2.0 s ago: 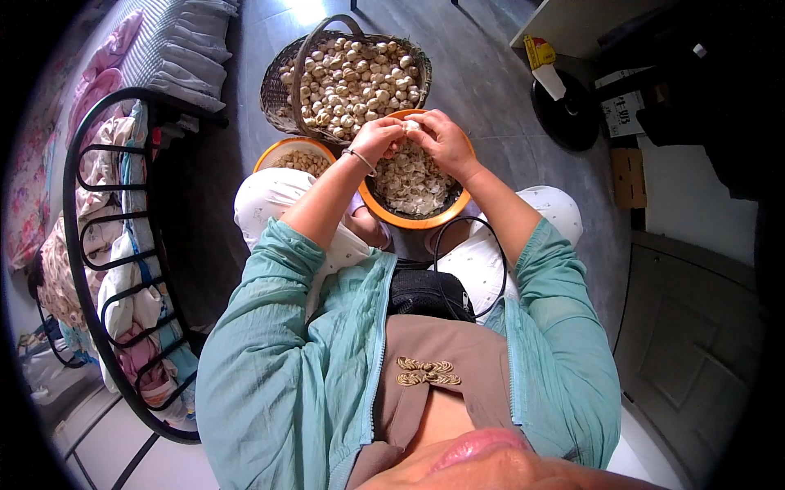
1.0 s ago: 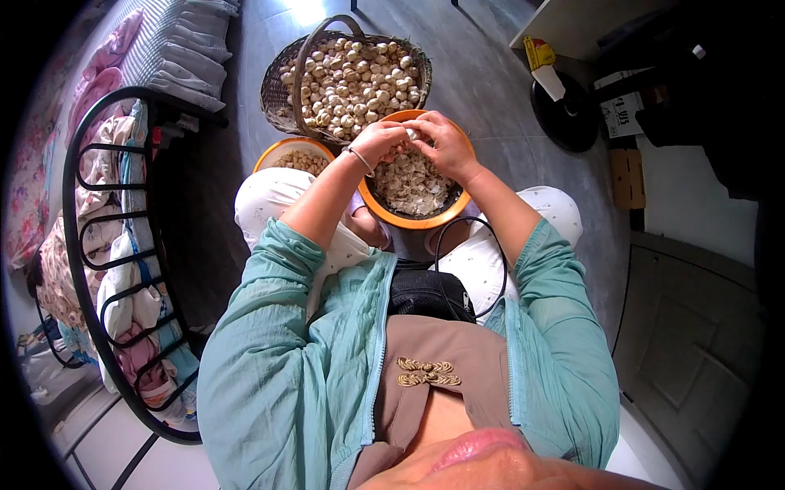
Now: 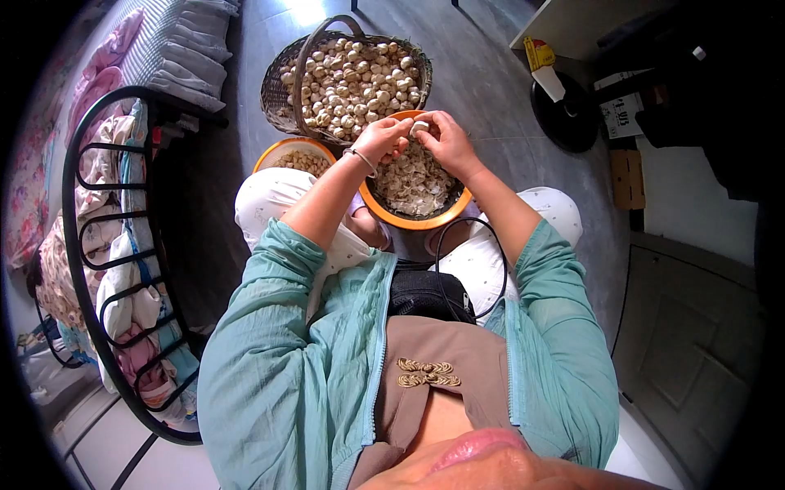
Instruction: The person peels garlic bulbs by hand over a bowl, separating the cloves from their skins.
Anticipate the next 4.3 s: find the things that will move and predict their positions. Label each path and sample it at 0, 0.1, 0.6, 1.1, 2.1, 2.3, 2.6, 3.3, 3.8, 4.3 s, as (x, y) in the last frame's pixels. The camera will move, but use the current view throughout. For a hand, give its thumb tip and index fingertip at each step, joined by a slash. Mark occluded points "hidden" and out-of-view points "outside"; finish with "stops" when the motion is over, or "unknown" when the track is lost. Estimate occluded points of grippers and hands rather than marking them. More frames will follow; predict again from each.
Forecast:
garlic bulb with loose cloves: (418, 127) (418, 129) (410, 139) (413, 136) (414, 125) (418, 124) (415, 130) (413, 130) (403, 138) (399, 135)
left hand: (410, 118)/(410, 131) (416, 119)/(413, 135) (417, 126)/(414, 144) (411, 137)/(414, 144) (403, 123)/(412, 118) (406, 119)/(412, 118) (416, 123)/(411, 123) (411, 119)/(414, 127) (405, 121)/(416, 125) (394, 110)/(423, 112)
right hand: (421, 127)/(420, 120) (420, 131)/(420, 121) (419, 137)/(415, 128) (418, 139)/(414, 128) (425, 123)/(421, 117) (421, 125)/(419, 122) (418, 133)/(418, 128) (423, 125)/(419, 124) (426, 123)/(424, 129) (428, 114)/(431, 102)

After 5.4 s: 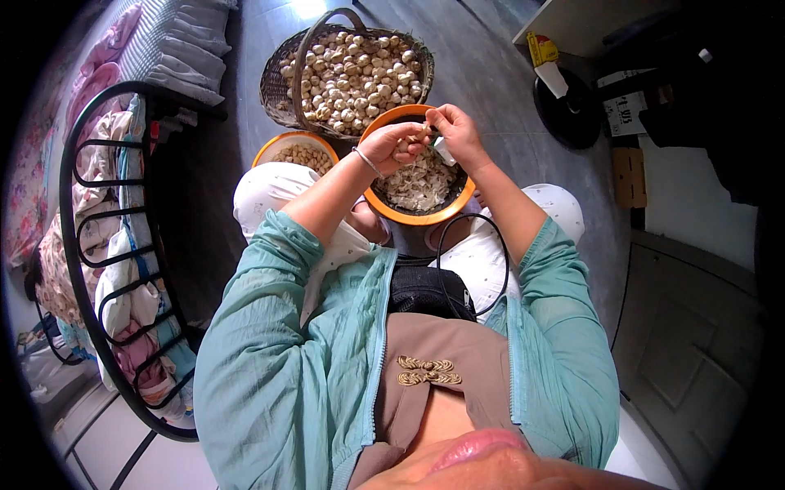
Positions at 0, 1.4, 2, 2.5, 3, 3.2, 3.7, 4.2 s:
whole white garlic bulb: hidden hidden hidden (367, 84) (405, 137) (405, 138) (410, 135) (419, 124)
left hand: (419, 123)/(429, 128) (315, 128)/(310, 133) (371, 116)/(379, 106) (379, 82)/(373, 80) (395, 123)/(400, 126) (398, 130)/(400, 132) (410, 139)/(399, 136) (401, 136)/(394, 139)
right hand: (428, 110)/(428, 117) (417, 153)/(420, 142) (418, 160)/(422, 150) (423, 146)/(425, 137) (407, 143)/(403, 127) (405, 147)/(402, 130) (415, 142)/(408, 126) (422, 131)/(417, 108)

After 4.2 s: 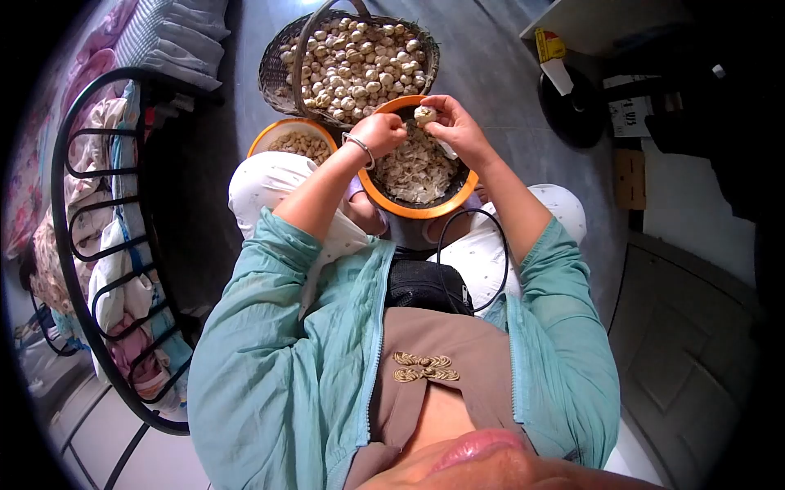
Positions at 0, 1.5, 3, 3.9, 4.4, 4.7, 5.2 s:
left hand: (405, 127)/(397, 131) (415, 120)/(418, 135) (413, 119)/(422, 125) (412, 128)/(425, 133) (409, 112)/(420, 127) stops
right hand: (427, 124)/(423, 100) (419, 129)/(415, 116) (420, 126)/(422, 128) (428, 118)/(427, 125) (414, 122)/(417, 113) (414, 123)/(420, 120) (426, 111)/(422, 118)

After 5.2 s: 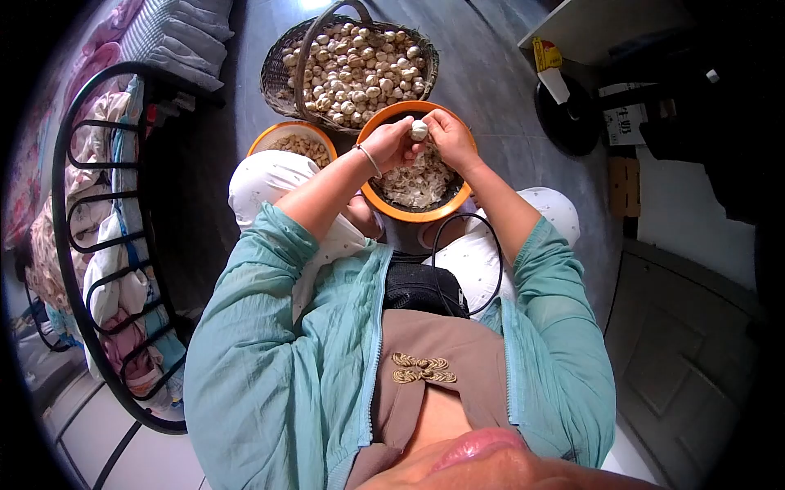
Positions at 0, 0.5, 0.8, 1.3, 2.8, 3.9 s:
right hand: (425, 116)/(421, 123) (409, 128)/(412, 121) (411, 131)/(408, 118) (423, 118)/(411, 120) (430, 114)/(414, 108) (433, 109)/(423, 113)

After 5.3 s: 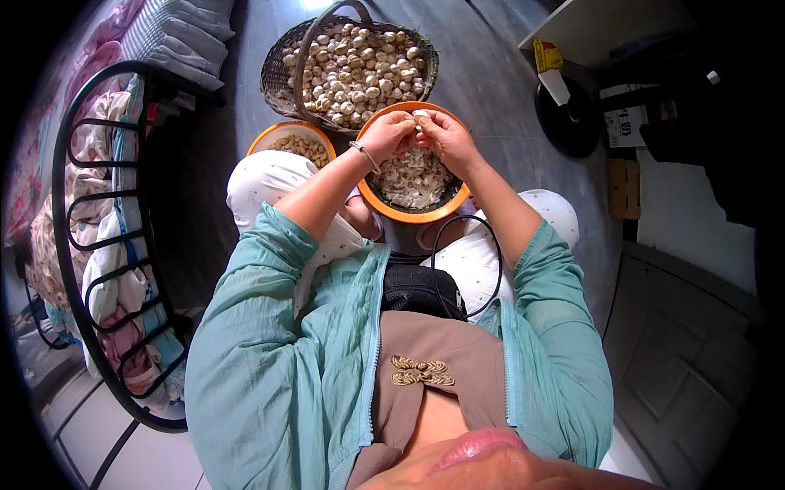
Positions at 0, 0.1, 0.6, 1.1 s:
left hand: (415, 118)/(418, 127) (413, 119)/(419, 126) (403, 106)/(411, 113) (413, 114)/(416, 120)

